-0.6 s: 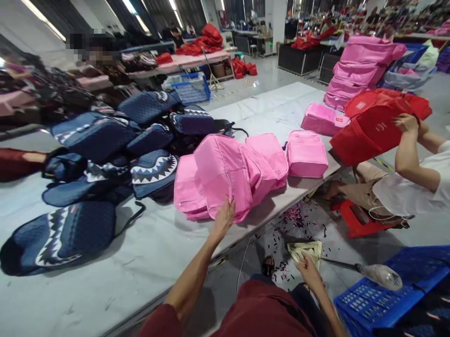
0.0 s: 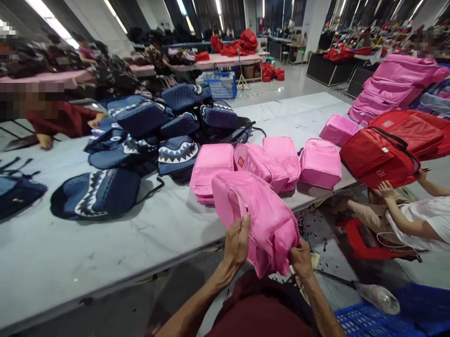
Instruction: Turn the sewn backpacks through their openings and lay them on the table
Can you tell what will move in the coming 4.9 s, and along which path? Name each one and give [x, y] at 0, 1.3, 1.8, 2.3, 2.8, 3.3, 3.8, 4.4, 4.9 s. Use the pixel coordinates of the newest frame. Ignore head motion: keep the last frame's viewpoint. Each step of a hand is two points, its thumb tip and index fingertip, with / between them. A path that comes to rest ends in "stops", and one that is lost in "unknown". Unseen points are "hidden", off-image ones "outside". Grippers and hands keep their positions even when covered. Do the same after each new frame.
pink backpack: [256, 222] [253, 232] [253, 224] [274, 246] [352, 309] [402, 308] [385, 289] [374, 299] [357, 273]
left hand: [249, 218]/[248, 234] [227, 261]/[223, 268] [236, 232]/[250, 232] [248, 280]/[270, 291] [332, 269]/[368, 270] [401, 266]/[396, 270] unknown

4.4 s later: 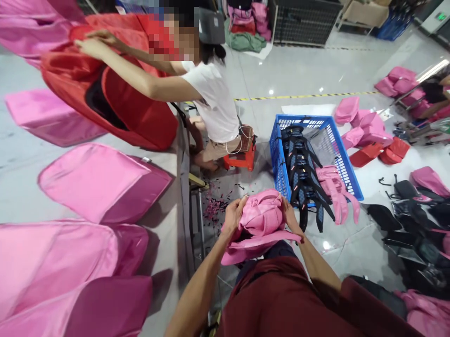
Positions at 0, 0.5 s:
pink backpack: [259, 226] [242, 230]
left hand: [249, 196]/[241, 210] [219, 217]/[216, 220]
right hand: [283, 195]/[277, 202] [265, 187]/[270, 204]

